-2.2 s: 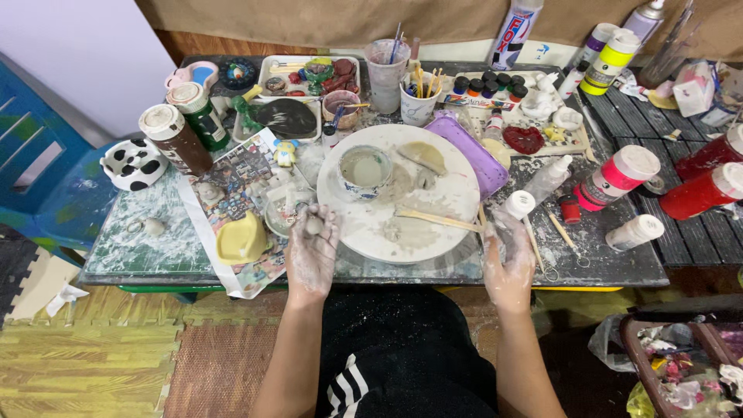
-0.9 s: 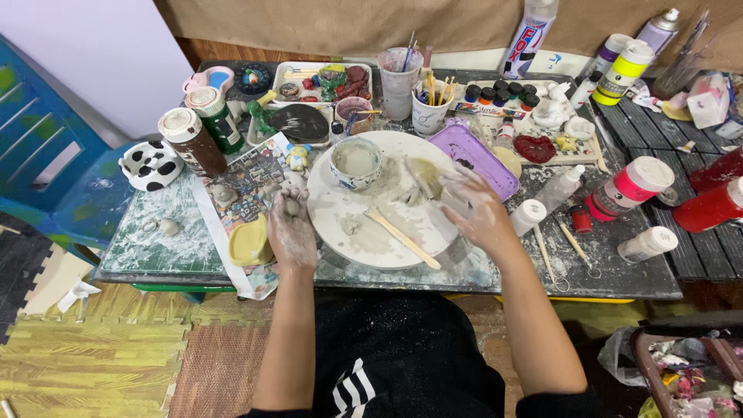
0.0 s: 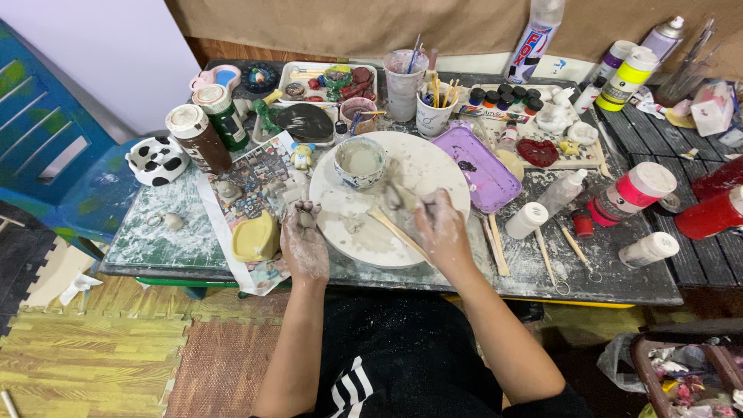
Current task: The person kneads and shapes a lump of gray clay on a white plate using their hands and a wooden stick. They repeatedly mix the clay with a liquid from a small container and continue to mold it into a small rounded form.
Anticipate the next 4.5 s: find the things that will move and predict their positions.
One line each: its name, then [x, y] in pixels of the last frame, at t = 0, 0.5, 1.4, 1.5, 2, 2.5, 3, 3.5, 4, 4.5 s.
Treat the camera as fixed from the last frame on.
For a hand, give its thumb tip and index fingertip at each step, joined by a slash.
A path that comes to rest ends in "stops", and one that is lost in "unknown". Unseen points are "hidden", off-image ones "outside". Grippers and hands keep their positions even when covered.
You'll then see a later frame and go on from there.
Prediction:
small gray clay lump: [305, 218] [304, 219] [297, 220] [297, 220] [300, 222] [337, 235] [380, 241] [403, 260] [423, 253] [437, 242]
tan half-round sponge: [409, 200] [517, 204] [468, 248] stops
purple plastic tray: [479, 168] [479, 168] [467, 164] [466, 161] [438, 161] [440, 170] stops
left hand: [292, 211]/[299, 207] [291, 211]/[298, 208] [284, 211]/[294, 207] [284, 211]/[294, 207] [286, 216]/[293, 213] [321, 227]/[336, 217] [363, 231]/[396, 222] [361, 244]/[410, 225] [406, 253]/[420, 226] [388, 244]/[422, 226]
right hand: [420, 207]/[424, 206] [540, 217]/[540, 217] [466, 201]/[480, 151] [466, 196]/[483, 146] [439, 198]/[471, 135] [426, 221]/[429, 178] [395, 276]/[397, 233] [399, 279]/[402, 242] [418, 268]/[432, 230] [435, 246]/[451, 222]

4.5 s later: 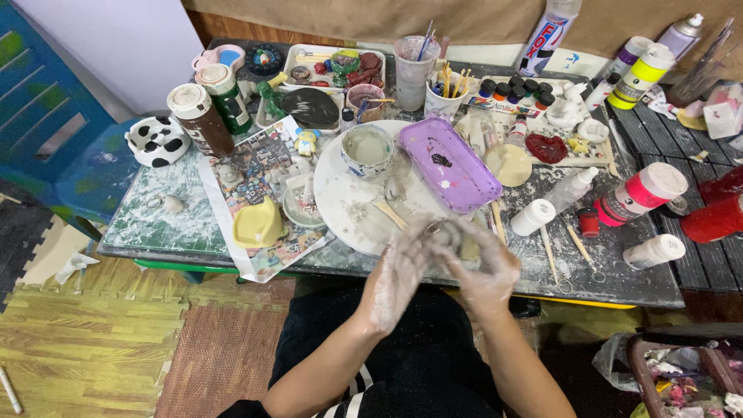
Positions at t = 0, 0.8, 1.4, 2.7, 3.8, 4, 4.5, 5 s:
small gray clay lump: [441, 236] [441, 242] [423, 227] [416, 222] hidden hidden hidden hidden
white paint bottle: [532, 217] [532, 217] [532, 217] [527, 229] [453, 245] [449, 247] [439, 239] [415, 232]
white bottle cap: [542, 210] [542, 210] [542, 210] [549, 233] [570, 207] [544, 227] [528, 237] [528, 237]
left hand: [392, 236]/[426, 219] [408, 239]/[412, 221] [395, 209]/[394, 198] [488, 264]/[475, 223] [452, 275]/[457, 239] [449, 269]/[443, 221] [438, 255]/[431, 221] [425, 242]/[413, 216]
right hand: [438, 240]/[456, 216] [449, 260]/[462, 208] [431, 246]/[432, 206] [519, 234]/[554, 214] [571, 214]/[565, 190] [531, 235]/[550, 214] [524, 248]/[540, 233] [514, 217]/[517, 214]

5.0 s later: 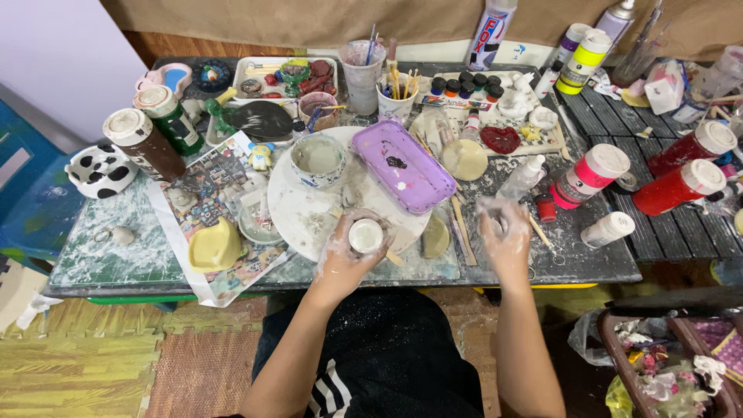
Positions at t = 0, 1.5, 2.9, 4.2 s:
white paint bottle: [366, 238] [385, 210] [378, 202] [381, 216]
thin yellow paintbrush: hidden hidden [420, 84] [426, 109]
left hand: [390, 243]/[376, 219] [400, 226]/[385, 191] [395, 216]/[381, 183] [402, 226]/[385, 198]
right hand: [478, 209]/[481, 205] [416, 74]/[425, 69] [433, 63]/[438, 63] [447, 82]/[453, 64]

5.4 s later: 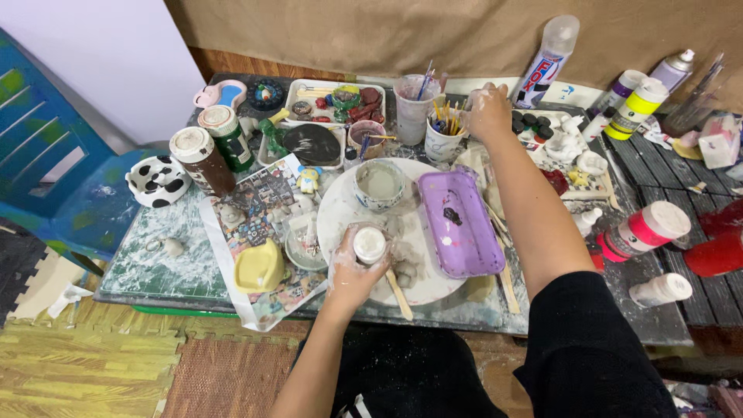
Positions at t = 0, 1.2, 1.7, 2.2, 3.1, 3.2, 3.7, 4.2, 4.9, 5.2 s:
white paint bottle: [369, 247] [368, 251] [368, 253] [373, 253] [373, 251] [374, 251] [366, 238] [380, 227] [386, 228] [343, 217]
thin yellow paintbrush: hidden hidden [444, 117] [446, 107] [469, 105] [473, 103] [469, 116] [457, 149] [497, 108] [469, 117]
left hand: [391, 251]/[377, 231] [389, 259]/[377, 238] [390, 260]/[378, 240] [394, 260]/[379, 239] [395, 260]/[381, 238] [396, 260]/[381, 237] [388, 246]/[373, 223] [406, 241]/[399, 207] [409, 242]/[402, 212] [365, 226]/[351, 208]
right hand: [455, 115]/[470, 99] [439, 125]/[446, 122] [443, 106]/[451, 104] [441, 114]/[455, 104] [490, 79]/[489, 76] [495, 78]/[494, 74] [483, 93]/[485, 89] [487, 118]/[490, 103] [508, 105]/[524, 93] [471, 111]/[477, 98]

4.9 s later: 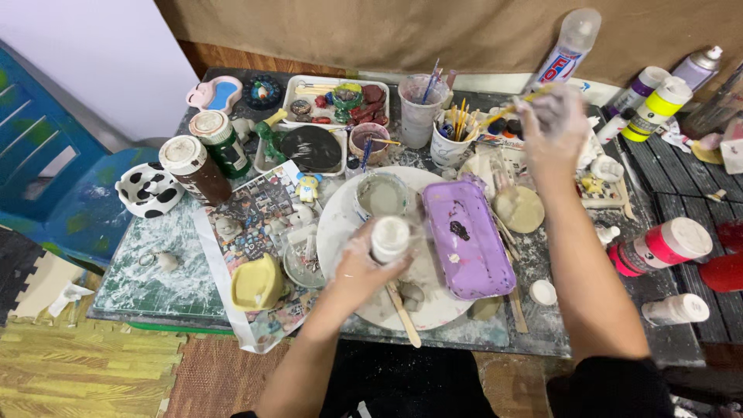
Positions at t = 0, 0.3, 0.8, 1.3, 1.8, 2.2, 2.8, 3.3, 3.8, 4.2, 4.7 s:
white paint bottle: [389, 240] [344, 228] [297, 221] [296, 193] [296, 200] [295, 198] [323, 217] [395, 251] [423, 269] [420, 274] [422, 275]
thin yellow paintbrush: [509, 109] [477, 116] hidden hidden hidden hidden hidden hidden hidden hidden hidden
flat wooden sculpting tool: hidden [310, 87] [310, 87] [314, 94] [317, 99] [319, 102] [372, 83] [567, 226] [564, 279] [555, 294] [524, 344]
left hand: [413, 255]/[406, 223] [368, 238]/[353, 218] [322, 228]/[306, 204] [314, 203]/[302, 181] [314, 211]/[301, 186] [313, 208]/[300, 182] [337, 235]/[319, 196] [418, 265]/[399, 235] [436, 284]/[427, 247] [431, 285]/[425, 247] [429, 289]/[427, 248]
right hand: [520, 106]/[538, 95] [480, 109]/[486, 96] [466, 101]/[477, 86] [339, 106]/[334, 101] [331, 105]/[328, 99] [330, 112]/[329, 100] [375, 77]/[367, 72] [584, 222]/[571, 201] [572, 308]/[564, 225] [532, 305]/[547, 259] [526, 340]/[526, 322]

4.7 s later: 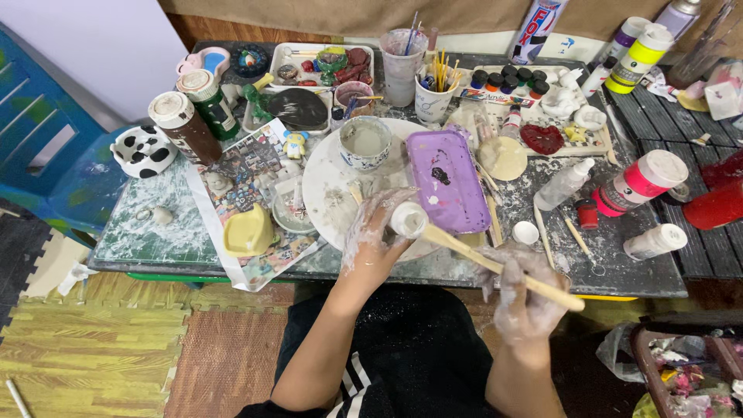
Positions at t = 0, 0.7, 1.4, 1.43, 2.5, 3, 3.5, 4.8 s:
white paint bottle: [407, 222] [414, 224] [390, 215] [389, 214] [383, 215] [382, 215] [362, 211] [429, 229]
white bottle cap: [526, 232] [526, 232] [526, 232] [526, 232] [526, 232] [526, 232] [526, 232] [463, 227]
flat wooden sculpting tool: [499, 267] [474, 244] [524, 224] [523, 224] [469, 220] [474, 216] stops
left hand: [415, 236]/[411, 194] [418, 242]/[412, 200] [398, 234]/[388, 192] [396, 233]/[386, 191] [392, 229]/[376, 189] [393, 230]/[378, 190] [379, 221]/[358, 192] [421, 241]/[415, 212]
right hand: [505, 270]/[505, 254] [468, 238]/[471, 238] [534, 223]/[533, 226] [527, 225]/[526, 226] [475, 230]/[471, 216] [481, 232]/[479, 216] [564, 230]/[579, 219] [456, 248]/[472, 190]

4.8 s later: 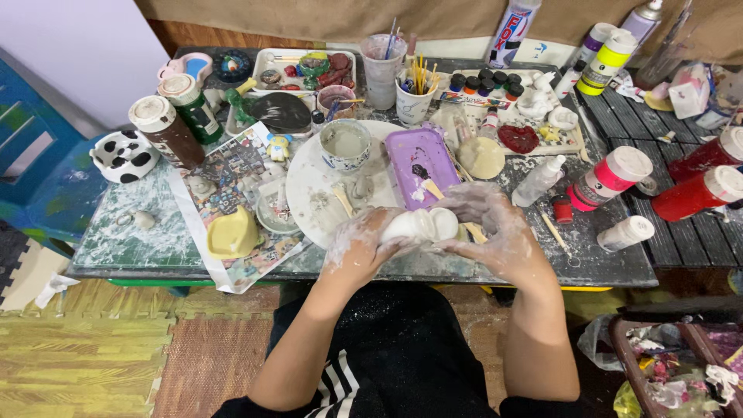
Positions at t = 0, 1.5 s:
white bottle cap: [443, 224] [446, 209]
left hand: [404, 240]/[399, 211] [395, 220]/[401, 193]
right hand: [438, 244]/[452, 188] [445, 229]/[437, 175]

